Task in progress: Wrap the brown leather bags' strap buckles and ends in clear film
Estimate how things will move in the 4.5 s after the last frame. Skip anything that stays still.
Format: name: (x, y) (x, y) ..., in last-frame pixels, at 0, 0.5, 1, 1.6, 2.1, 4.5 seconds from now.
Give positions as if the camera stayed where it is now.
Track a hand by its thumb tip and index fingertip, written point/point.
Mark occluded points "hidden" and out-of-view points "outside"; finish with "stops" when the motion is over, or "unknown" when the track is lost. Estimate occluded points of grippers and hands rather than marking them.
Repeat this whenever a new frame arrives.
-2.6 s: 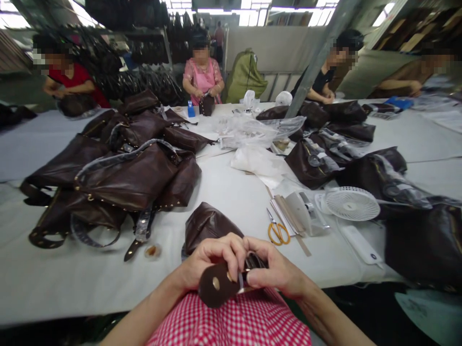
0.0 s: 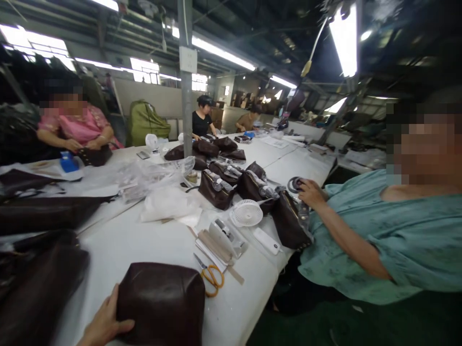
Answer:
brown leather bag with gold zipper: hidden hidden (157, 305) (152, 317) (167, 305) (138, 314)
right hand: (277, 240)/(267, 231) (250, 257)/(242, 249) (203, 316)/(198, 288) (190, 288)/(191, 279) (204, 283)/(201, 267) (188, 201)/(187, 204)

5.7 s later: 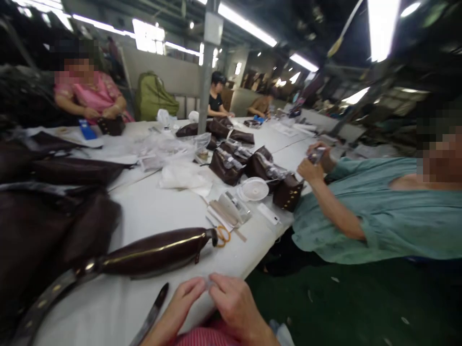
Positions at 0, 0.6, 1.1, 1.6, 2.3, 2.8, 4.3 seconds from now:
brown leather bag with gold zipper: (155, 254) (155, 254) (161, 260) (160, 260) (137, 270) (138, 269) (154, 266)
small piece of clear film: (208, 283) (201, 275) (195, 283) (197, 281) (195, 268) (192, 267) (197, 249)
left hand: (204, 291)/(207, 294) (197, 282)/(198, 287) (194, 293)/(185, 303) (196, 291)/(187, 297) (201, 263)/(194, 272) (200, 256)/(193, 267) (196, 243)/(196, 251)
right hand: (208, 298)/(205, 301) (206, 258)/(205, 264) (198, 258)/(202, 264) (198, 260)/(202, 265) (197, 261)/(202, 264) (200, 253)/(201, 258) (198, 248)/(198, 247)

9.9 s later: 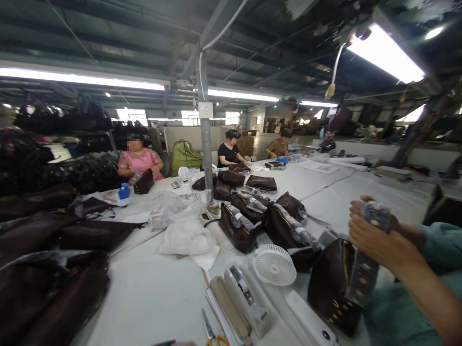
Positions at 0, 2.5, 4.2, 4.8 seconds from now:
right hand: (269, 245)/(260, 241) (214, 275)/(213, 277) unknown

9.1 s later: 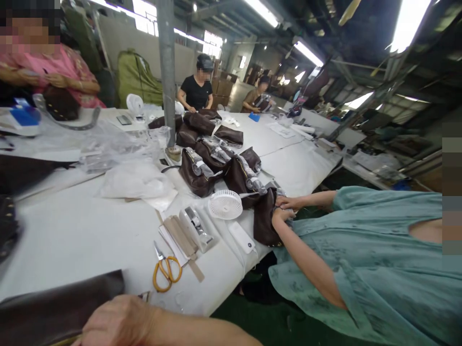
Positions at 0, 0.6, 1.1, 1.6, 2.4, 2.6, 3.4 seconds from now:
brown leather bag with gold zipper: (58, 309) (57, 309) outside outside (32, 327) (10, 339) outside
small piece of clear film: hidden hidden outside outside outside (75, 344) outside
right hand: (80, 345)/(94, 341) (82, 343)/outside outside/(69, 333) outside (77, 343)/(82, 342) (80, 343)/(82, 345) outside

